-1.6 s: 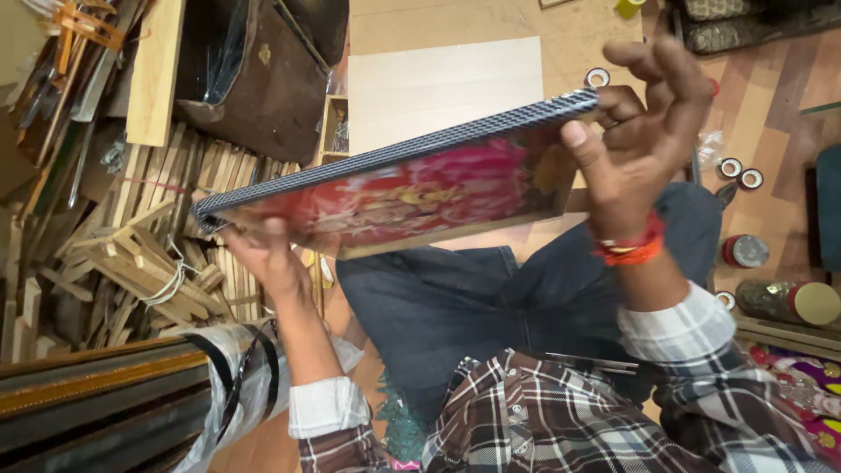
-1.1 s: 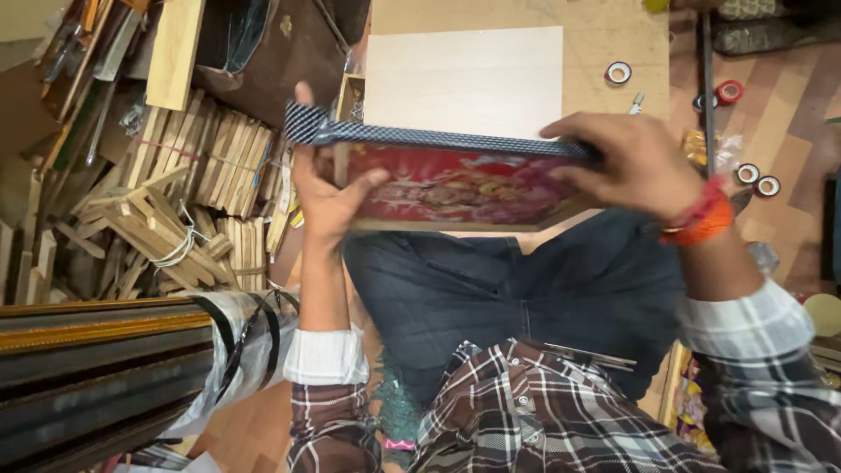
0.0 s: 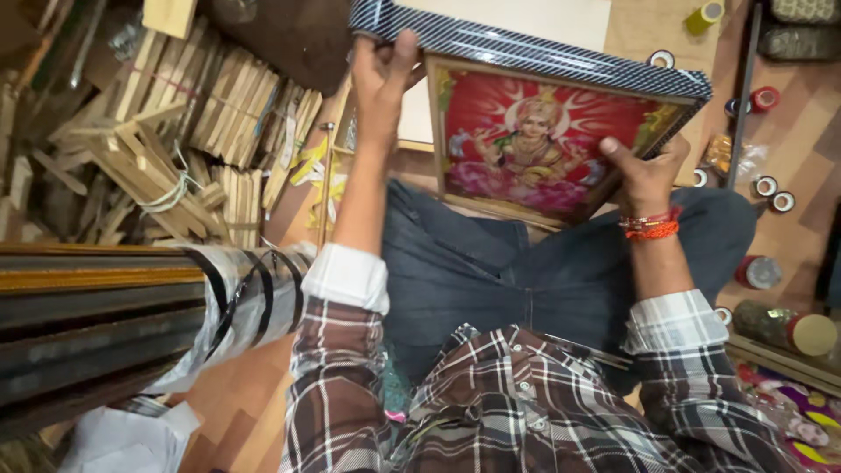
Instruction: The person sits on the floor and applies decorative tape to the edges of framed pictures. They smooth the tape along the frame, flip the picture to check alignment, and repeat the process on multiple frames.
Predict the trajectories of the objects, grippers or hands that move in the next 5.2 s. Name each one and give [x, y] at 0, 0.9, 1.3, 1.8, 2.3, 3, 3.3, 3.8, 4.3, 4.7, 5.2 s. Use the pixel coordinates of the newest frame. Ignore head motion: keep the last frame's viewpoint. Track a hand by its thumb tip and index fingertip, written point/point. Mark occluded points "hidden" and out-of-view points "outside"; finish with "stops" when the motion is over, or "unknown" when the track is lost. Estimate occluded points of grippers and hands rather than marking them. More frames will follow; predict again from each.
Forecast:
framed goddess picture: [541, 138] [557, 145] [552, 144] [555, 146] [546, 144] [546, 152] [546, 156] [545, 161] [544, 152] [532, 153] [544, 164]
black polka-dot tape roll: [372, 17] [418, 38] [415, 34] [419, 38] [429, 40] [411, 53] [404, 61] [402, 69] [398, 75] [400, 74] [393, 82]
left hand: [403, 43]/[396, 23] [473, 45]/[448, 28] [471, 48]/[438, 25] [475, 52]/[446, 27] [471, 49]/[461, 39] [474, 73]/[422, 27] [471, 76]/[407, 30] [469, 83]/[402, 41] [463, 80]/[396, 46] [465, 79]/[400, 44] [456, 87]/[393, 51]
right hand: [604, 139]/[627, 115] [650, 143]/[673, 122] [712, 121]/[714, 97] [627, 122]/[643, 85] [520, 64]/[550, 57] [611, 103]/[611, 97] [611, 113]/[619, 112] [587, 121]/[594, 114] [521, 157]/[494, 91] [575, 154]/[556, 99] [707, 187]/[728, 158]

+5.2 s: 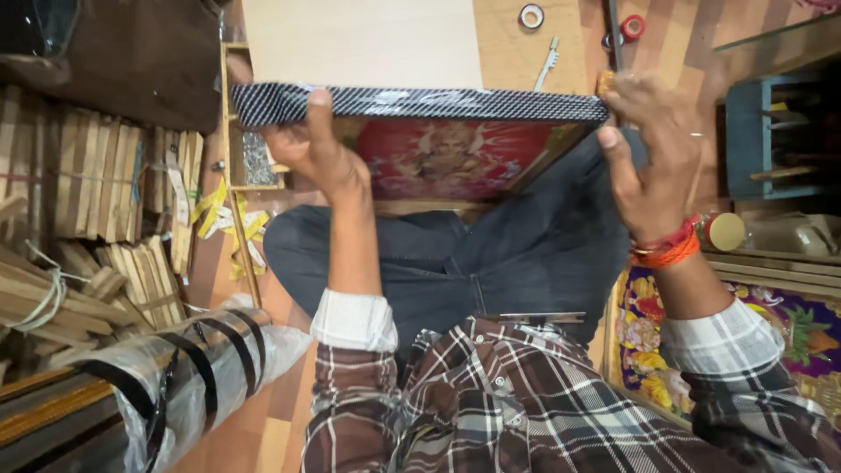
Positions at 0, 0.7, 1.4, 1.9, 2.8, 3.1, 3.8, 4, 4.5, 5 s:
framed goddess picture: [447, 148] [462, 158] [442, 155] [456, 163] [453, 172] stops
black polka-dot tape roll: [258, 105] [255, 147] [254, 158] [254, 172] [265, 189] stops
slim metal cutter: [545, 66] [545, 66] [545, 66] [545, 66] [538, 111] [541, 110] [539, 125] stops
left hand: [329, 93]/[246, 71] [320, 142]/[234, 112] [317, 151]/[230, 122] [323, 161]/[226, 135] [329, 179]/[239, 158] [331, 183]/[239, 155] stops
right hand: [602, 131]/[612, 98] [592, 129]/[595, 125] [554, 149]/[533, 131] [555, 102]/[560, 79] [537, 87]/[538, 66] [534, 88]/[533, 68] [524, 102]/[527, 92] [522, 118]/[528, 92] [564, 82]/[560, 77] [561, 107]/[568, 60]

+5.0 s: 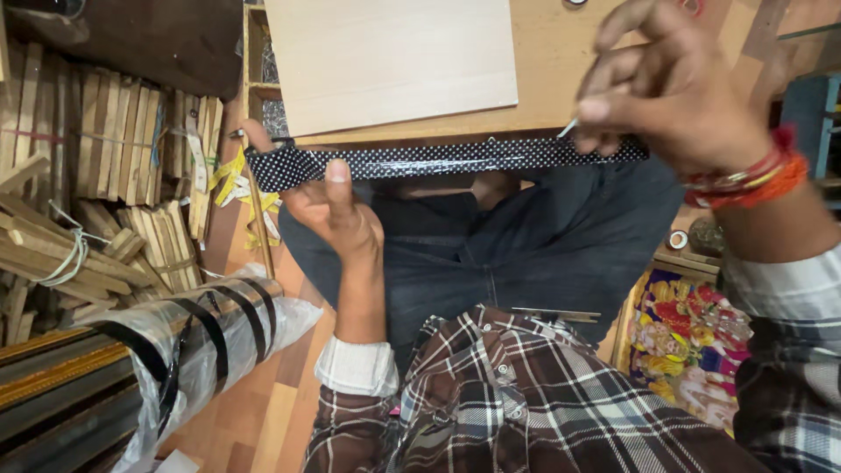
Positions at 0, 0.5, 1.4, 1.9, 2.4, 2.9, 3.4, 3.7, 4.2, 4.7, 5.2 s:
framed goddess picture: [476, 162] [476, 158] [473, 158] [471, 158] [471, 158] [477, 157] [478, 142] [474, 144] [476, 151] [480, 155] [485, 155]
black polka-dot tape roll: [275, 168] [277, 165] [280, 166] [280, 166] [280, 167] [280, 167] [276, 148] [273, 144] [274, 151] stops
left hand: [345, 162]/[257, 126] [348, 164]/[266, 127] [351, 164]/[270, 127] [352, 166]/[271, 128] [351, 165]/[270, 128] [350, 163]/[271, 130] [346, 140]/[264, 113] [343, 139]/[262, 111] [343, 148]/[263, 115] stops
right hand: [599, 98]/[614, 45] [513, 125]/[549, 69] [499, 136]/[505, 118] [493, 138]/[490, 126] [491, 107]/[497, 100] [565, 86]/[563, 71] [659, 74]/[663, 54] [543, 150]/[557, 107] [507, 159]/[510, 127] [614, 165]/[611, 129] [562, 174]/[551, 139]

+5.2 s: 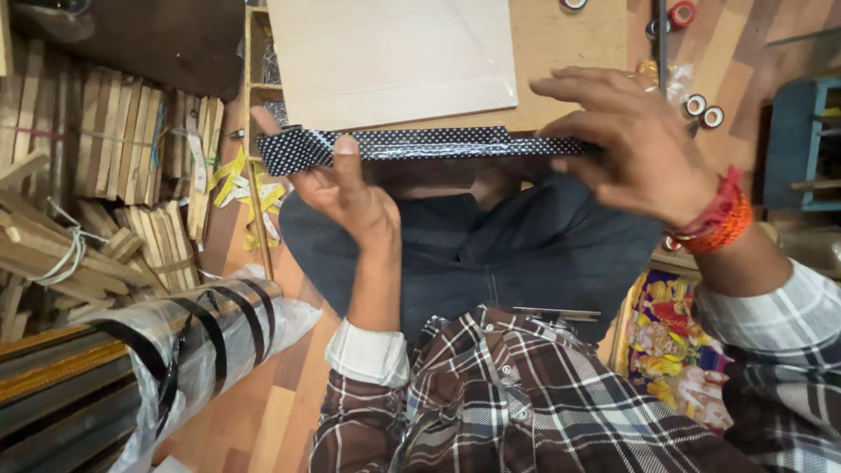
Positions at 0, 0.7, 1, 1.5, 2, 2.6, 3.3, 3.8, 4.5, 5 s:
framed goddess picture: [489, 150] [472, 147] [465, 149] [466, 149] [465, 146] [472, 146] [467, 143] [472, 158] [477, 154] [479, 158]
black polka-dot tape roll: [284, 151] [291, 154] [303, 157] [301, 149] [309, 146] [302, 145] [299, 148] [302, 157] stops
left hand: [351, 139]/[266, 115] [359, 139]/[278, 118] [357, 139]/[288, 119] [332, 173]/[291, 108] [381, 153]/[294, 103] [378, 157]/[286, 100] [377, 161]/[285, 104] [381, 173]/[289, 112] [382, 167]/[289, 108] [384, 174]/[291, 111]
right hand: [565, 169]/[554, 134] [505, 146]/[480, 117] [436, 155]/[419, 117] [390, 154]/[366, 126] [446, 158]/[413, 124] [501, 150]/[510, 111] [511, 143]/[504, 114] [512, 169]/[522, 129] [508, 160]/[526, 152] [526, 139]/[553, 71]

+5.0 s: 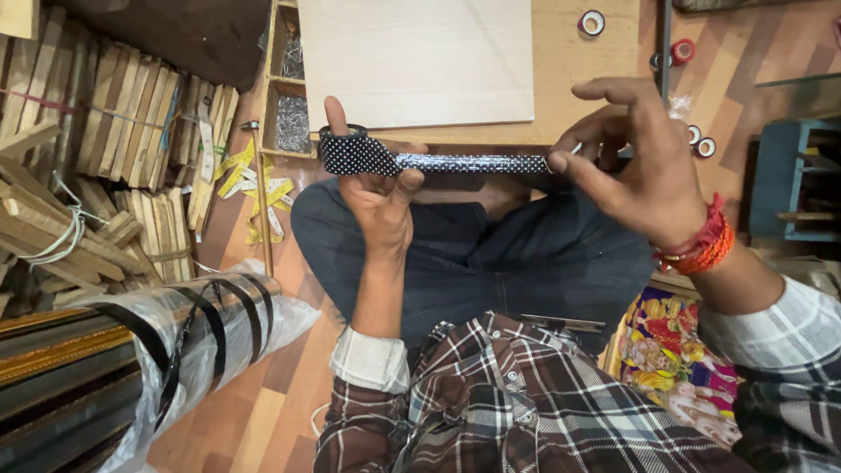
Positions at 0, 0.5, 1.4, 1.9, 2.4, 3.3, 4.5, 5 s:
framed goddess picture: [515, 168] [515, 168] [514, 172] [515, 169] [535, 120] [521, 131] [510, 146] [504, 146]
black polka-dot tape roll: [344, 151] [346, 149] [345, 150] [353, 144] [227, 55] [250, 42] [225, 52] [226, 62]
left hand: [426, 175]/[331, 107] [426, 173]/[332, 107] [426, 174]/[334, 107] [434, 162]/[344, 88] [202, 75]/[209, 31] [318, 35]/[282, 20] [309, 49]/[194, 14] [308, 61]/[195, 16]
right hand: [562, 154]/[597, 93] [564, 138]/[611, 98] [538, 184]/[543, 157] [467, 191]/[471, 146] [672, 105]/[712, 82] [680, 118]/[698, 84] [730, 72]/[735, 54] [640, 83]/[618, 17]

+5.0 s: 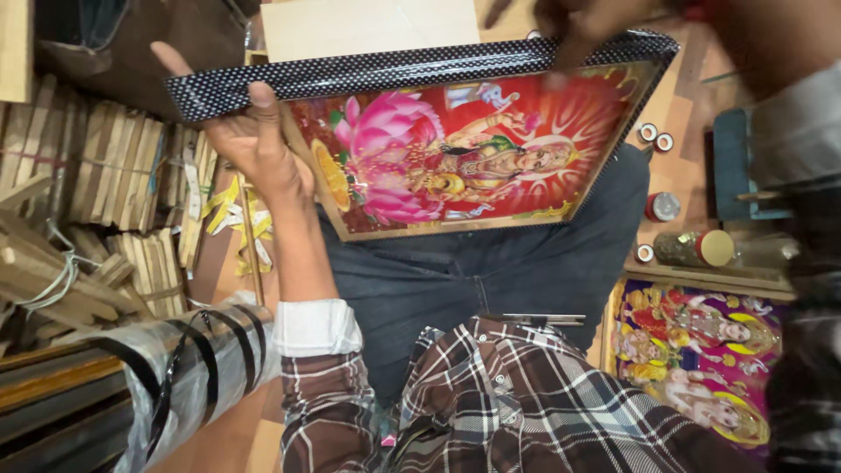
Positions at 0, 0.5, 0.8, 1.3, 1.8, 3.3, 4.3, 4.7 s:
framed goddess picture: [460, 148] [454, 148] [454, 148] [464, 166] [467, 160] [486, 160] [471, 162] [431, 131]
black polka-dot tape roll: [197, 96] [204, 91] [197, 103] [189, 131] [193, 143] [231, 135] [244, 130] [116, 24]
left hand: [270, 87]/[168, 59] [242, 86]/[174, 55] [274, 94]/[163, 57] [270, 115]/[163, 89] [269, 124]/[163, 101] [228, 145]/[232, 110] [292, 128]/[232, 101] [274, 62]/outside
right hand: [574, 81]/[548, 27] [270, 100]/[254, 36] [455, 68]/[475, 57] [485, 95]/[501, 88] [382, 181]/[325, 122] [303, 151]/[288, 117] [632, 110]/[617, 80] [636, 142]/[654, 115]

